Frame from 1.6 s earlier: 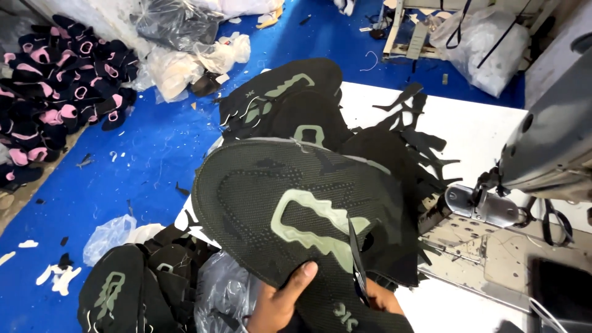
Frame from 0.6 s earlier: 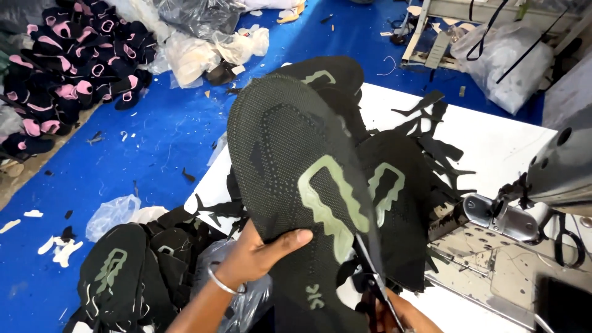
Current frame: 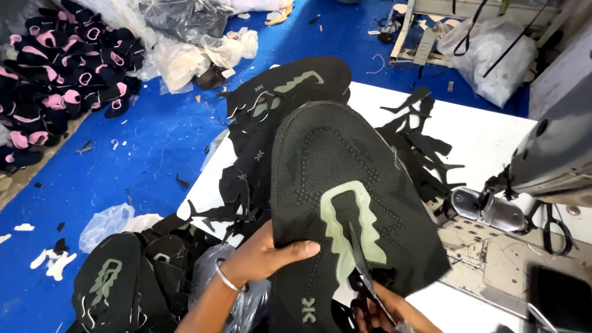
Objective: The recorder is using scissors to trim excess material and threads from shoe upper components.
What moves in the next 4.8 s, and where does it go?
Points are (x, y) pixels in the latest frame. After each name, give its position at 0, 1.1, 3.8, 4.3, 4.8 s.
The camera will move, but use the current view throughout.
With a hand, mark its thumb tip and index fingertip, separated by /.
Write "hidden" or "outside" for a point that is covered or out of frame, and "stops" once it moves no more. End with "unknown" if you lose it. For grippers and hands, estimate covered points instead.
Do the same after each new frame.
metal scissors: (366, 277) (369, 296) hidden hidden (372, 290)
black shoe upper with green trim: (342, 213) (339, 227) (319, 218) (338, 211) (406, 239)
left hand: (313, 249)/(322, 234) (317, 249)/(317, 204) (304, 272)/(304, 226) (299, 255)/(307, 223) (341, 265)/(337, 192)
right hand: (367, 291)/(360, 298) outside/(355, 299) unknown

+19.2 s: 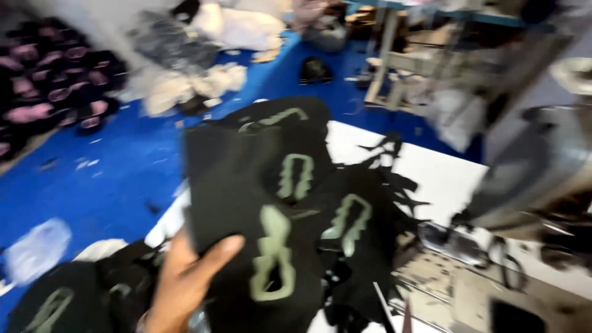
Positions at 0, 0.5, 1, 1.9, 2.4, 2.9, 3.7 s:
metal scissors: hidden (332, 309) (332, 310) (324, 299) (326, 297) (329, 291) (331, 299)
black shoe upper with green trim: (254, 240) (283, 276) (281, 276) (281, 281) (281, 283) (275, 283) (272, 286)
left hand: (236, 241)/(227, 202) (275, 289)/(275, 240) (277, 288)/(279, 246) (273, 294)/(274, 268) (277, 300)/(273, 281) (271, 295)/(271, 272) (272, 301)/(272, 285)

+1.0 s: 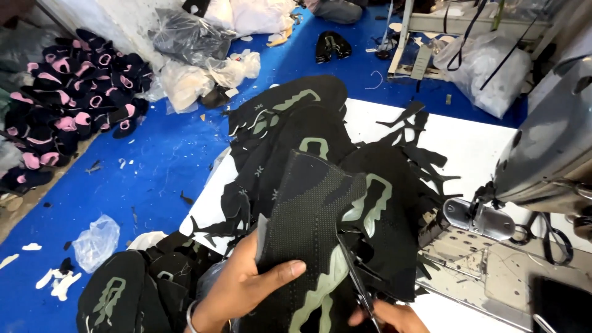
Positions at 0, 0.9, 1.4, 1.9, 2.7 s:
metal scissors: (361, 290) (352, 278) (353, 277) (357, 271) (358, 278)
left hand: (301, 265)/(303, 225) (298, 272)/(299, 247) (303, 278)/(299, 260) (297, 272)/(297, 251) (299, 278)/(299, 263)
right hand: (369, 331)/(354, 320) (356, 314)/(360, 286) (362, 314)/(361, 273) (372, 312)/(371, 271) (373, 300)/(365, 265)

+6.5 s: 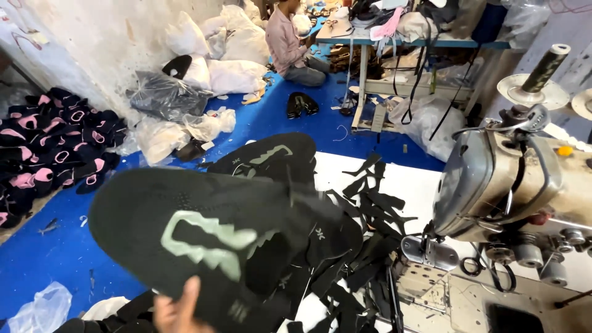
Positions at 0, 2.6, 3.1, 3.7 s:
black shoe upper with green trim: (208, 240) (282, 290) (278, 292) (288, 307)
left hand: (216, 293)/(207, 280) outside/(285, 313) outside/(275, 320) outside/(288, 331)

